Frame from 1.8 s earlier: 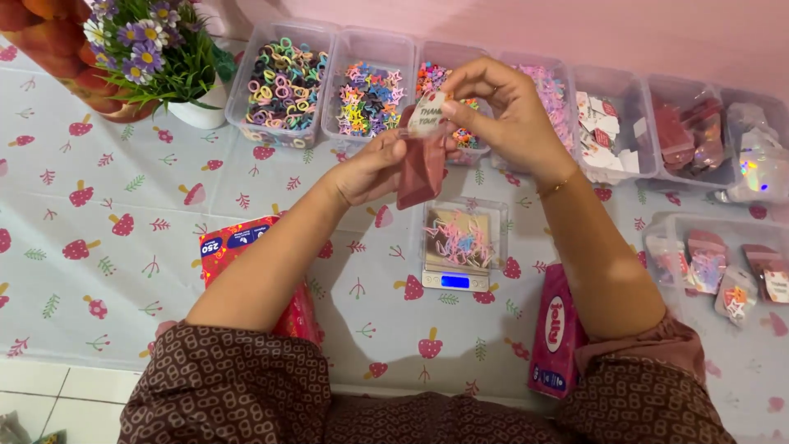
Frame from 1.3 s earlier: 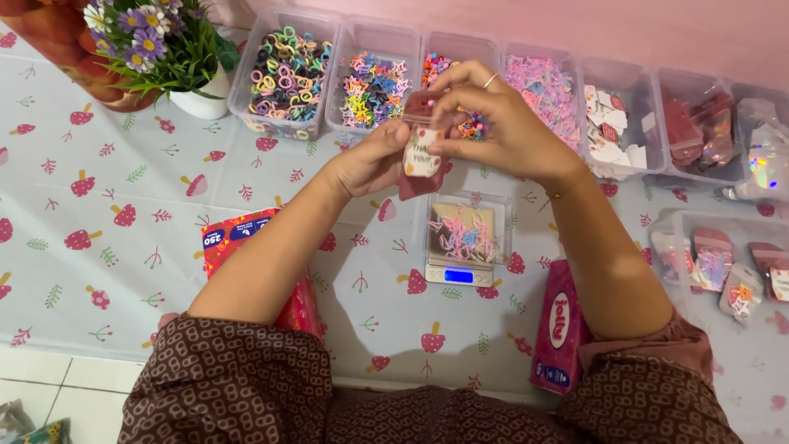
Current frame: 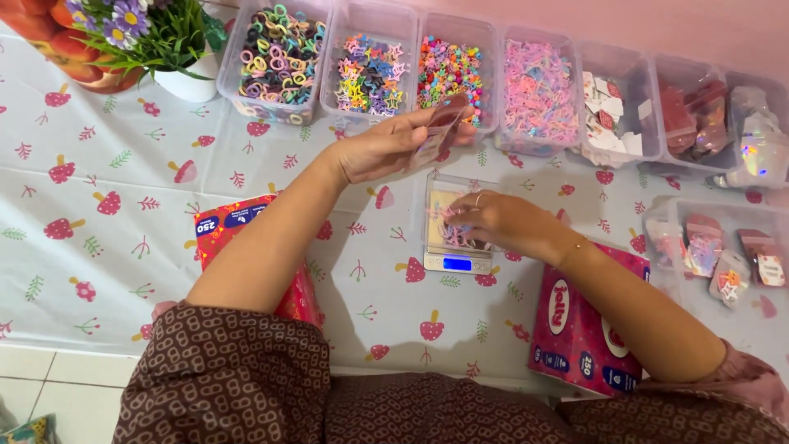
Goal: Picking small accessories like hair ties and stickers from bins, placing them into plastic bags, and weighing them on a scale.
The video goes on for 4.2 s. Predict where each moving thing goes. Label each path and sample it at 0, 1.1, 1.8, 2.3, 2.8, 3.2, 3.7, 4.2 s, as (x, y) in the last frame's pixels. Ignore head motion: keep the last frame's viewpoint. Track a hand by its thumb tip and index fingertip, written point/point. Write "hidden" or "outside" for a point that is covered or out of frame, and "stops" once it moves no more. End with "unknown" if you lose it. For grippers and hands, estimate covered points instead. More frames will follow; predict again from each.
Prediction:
small pink holographic zip pouch: (440, 132) (464, 180) (461, 191) (460, 190) (467, 180) (462, 184) (463, 179) (455, 191)
white thank-you card: (429, 149) (452, 192) (452, 201) hidden hidden hidden hidden hidden
left hand: (427, 131)/(468, 113) (463, 168)/(494, 152) (467, 174)/(493, 155) (471, 180)/(499, 169) (464, 179)/(498, 170) (467, 179)/(499, 165) (466, 169)/(497, 163) (466, 170)/(496, 168)
right hand: (466, 236)/(447, 222) (480, 157)/(478, 146) (484, 176)/(476, 173) (481, 176)/(478, 172) (505, 154)/(506, 151) (463, 205)/(469, 189) (486, 188)/(483, 177) (486, 190)/(486, 179)

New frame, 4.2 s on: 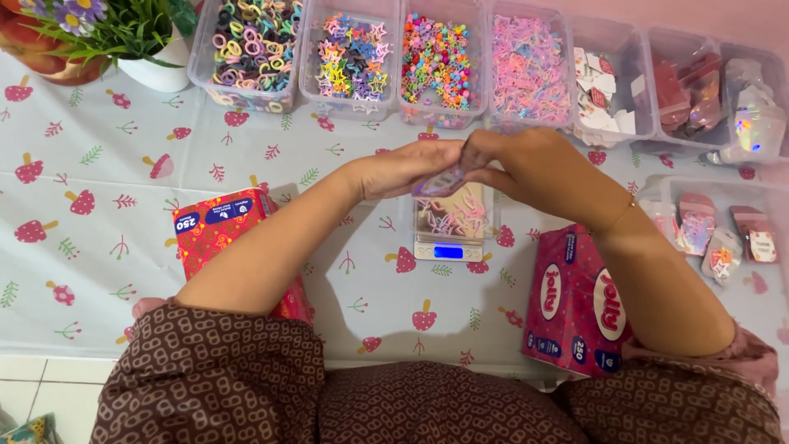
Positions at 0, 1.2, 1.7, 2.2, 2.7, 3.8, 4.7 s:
small pink holographic zip pouch: (444, 179) (455, 138) (452, 134) (452, 132) (453, 134) (458, 153) (454, 168)
bunch of small pastel hair ties: (454, 215) (454, 215) (445, 217) (443, 217) (447, 221) (473, 141) (467, 161)
left hand: (455, 156)/(487, 153) (438, 126)/(486, 127) (435, 123)/(481, 121) (434, 122)/(480, 119) (432, 124)/(481, 122) (451, 142)/(482, 152) (456, 148)/(486, 164)
right hand: (476, 177)/(476, 165) (498, 150)/(496, 140) (462, 222)/(456, 213) (459, 207)/(446, 205) (452, 232)/(433, 214) (480, 128)/(474, 127) (477, 161)/(469, 154)

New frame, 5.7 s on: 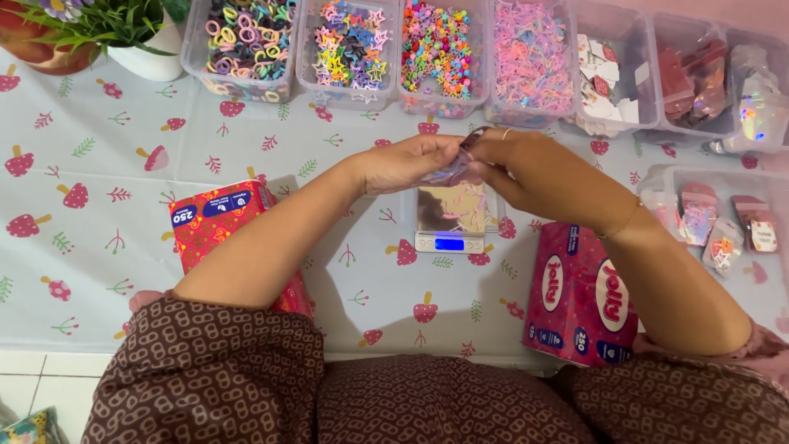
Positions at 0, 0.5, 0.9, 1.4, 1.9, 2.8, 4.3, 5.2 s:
small pink holographic zip pouch: (455, 163) (461, 155) (460, 154) (457, 153) (457, 113) (460, 124) (463, 127) (461, 137)
bunch of small pastel hair ties: hidden hidden hidden hidden (467, 213) (462, 209) (465, 202) (466, 124)
left hand: (456, 147)/(487, 149) (460, 140)/(493, 144) (452, 137)/(493, 144) (452, 139)/(487, 144) (435, 108)/(477, 114) (444, 114)/(480, 114) (448, 119)/(483, 119) (448, 125)/(481, 145)
right hand: (477, 167)/(474, 175) (486, 159)/(474, 153) (488, 140)/(486, 130) (477, 166)/(471, 151) (487, 218)/(487, 204) (482, 198)/(469, 192) (477, 202)/(471, 204) (477, 126)/(480, 121)

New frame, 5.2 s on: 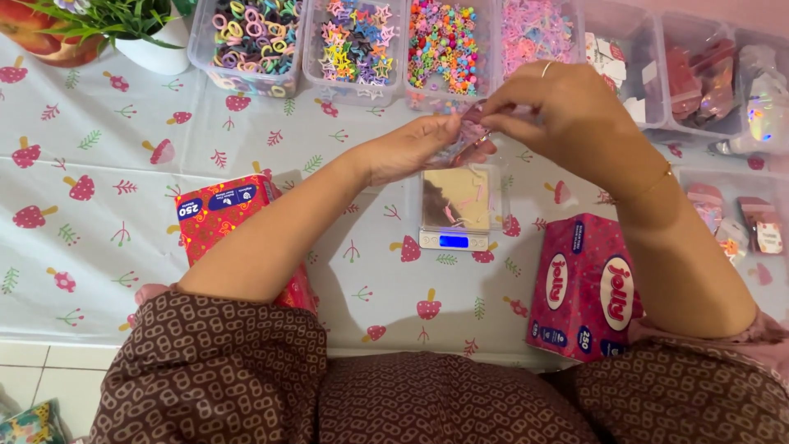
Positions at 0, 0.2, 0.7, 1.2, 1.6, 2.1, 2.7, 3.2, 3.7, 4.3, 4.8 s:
small pink holographic zip pouch: (469, 133) (466, 137) (466, 114) (467, 117) (469, 118) (468, 120) (470, 121) (469, 120) (469, 119) (468, 122) (465, 133)
bunch of small pastel hair ties: (473, 121) (470, 151) (465, 208) (465, 208) (468, 206) (466, 209) (458, 211) (457, 209) (464, 211) (474, 208) (468, 126)
left hand: (456, 120)/(488, 141) (457, 121)/(489, 144) (448, 102)/(487, 118) (450, 106)/(485, 118) (453, 108)/(487, 119) (454, 109)/(488, 117) (453, 110)/(489, 115) (452, 109)/(487, 116) (453, 111)/(489, 116) (453, 114)/(487, 117) (455, 116)/(487, 133)
right hand: (485, 122)/(487, 118) (479, 134)/(485, 138) (507, 166)/(492, 159) (498, 201)/(484, 193) (500, 201)/(489, 193) (494, 211)/(483, 205) (469, 217)/(465, 207) (462, 207)/(451, 194) (474, 216)/(455, 206) (476, 203)/(463, 201) (479, 119)/(467, 118)

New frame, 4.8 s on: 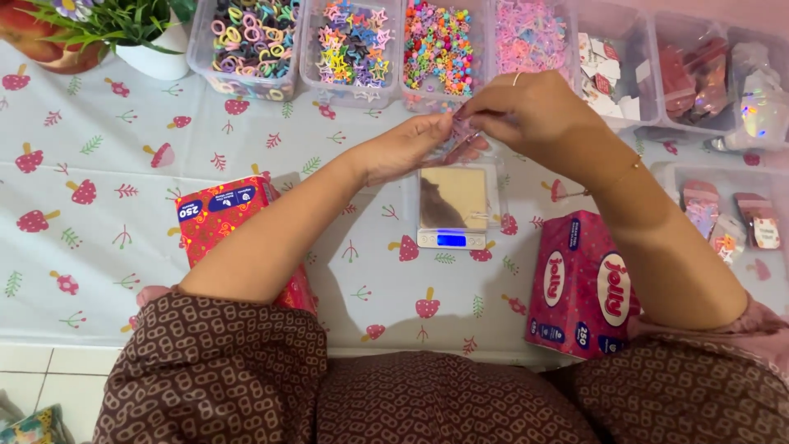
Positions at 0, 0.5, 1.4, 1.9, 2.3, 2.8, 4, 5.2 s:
small pink holographic zip pouch: (461, 133) (462, 131) (460, 133) (464, 120) (465, 121) (468, 127) (441, 104) (460, 111)
left hand: (451, 116)/(483, 133) (446, 112)/(483, 145) (447, 114)/(479, 142) (447, 108)/(485, 127) (447, 108)/(485, 126) (450, 118)/(488, 138) (426, 92)/(459, 116) (462, 122)/(471, 129)
right hand: (475, 119)/(463, 119) (484, 127)/(475, 122) (482, 145)/(469, 123) (473, 220)/(459, 209) (479, 216)/(472, 217) (504, 119)/(504, 120) (452, 118)/(456, 112) (471, 114)/(477, 106)

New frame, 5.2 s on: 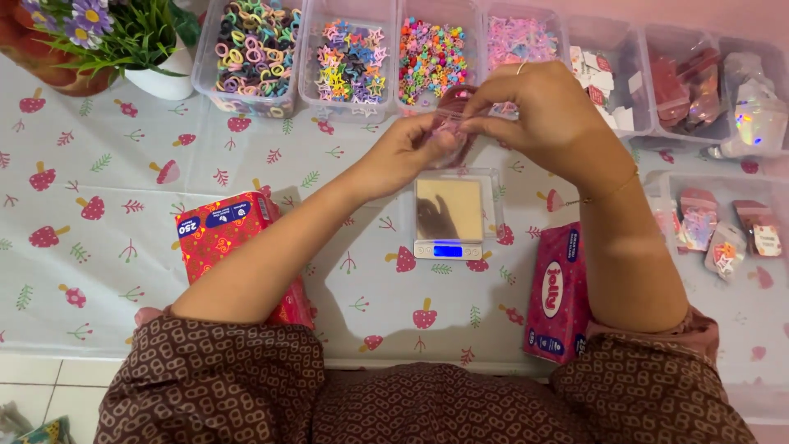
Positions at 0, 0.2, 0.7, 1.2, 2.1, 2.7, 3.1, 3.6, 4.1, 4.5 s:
small pink holographic zip pouch: (451, 126) (451, 127) (449, 126) (448, 133) (446, 136) (446, 136) (463, 133) (740, 239) (682, 274) (679, 275)
left hand: (452, 136)/(463, 143) (455, 123)/(459, 146) (447, 113)/(450, 103) (449, 119)/(452, 110) (455, 123)/(457, 115) (455, 123)/(459, 116) (463, 139)/(459, 104) (453, 125)/(451, 94) (453, 130)/(451, 103) (446, 119)/(447, 106)
right hand: (461, 128)/(467, 121) (460, 119)/(468, 119) (457, 120)/(467, 77) (457, 121)/(469, 121) (462, 122)/(467, 125) (461, 125)/(467, 123) (487, 123)/(490, 116) (767, 233)/(767, 238) (687, 255)/(676, 247) (758, 207)/(741, 202)

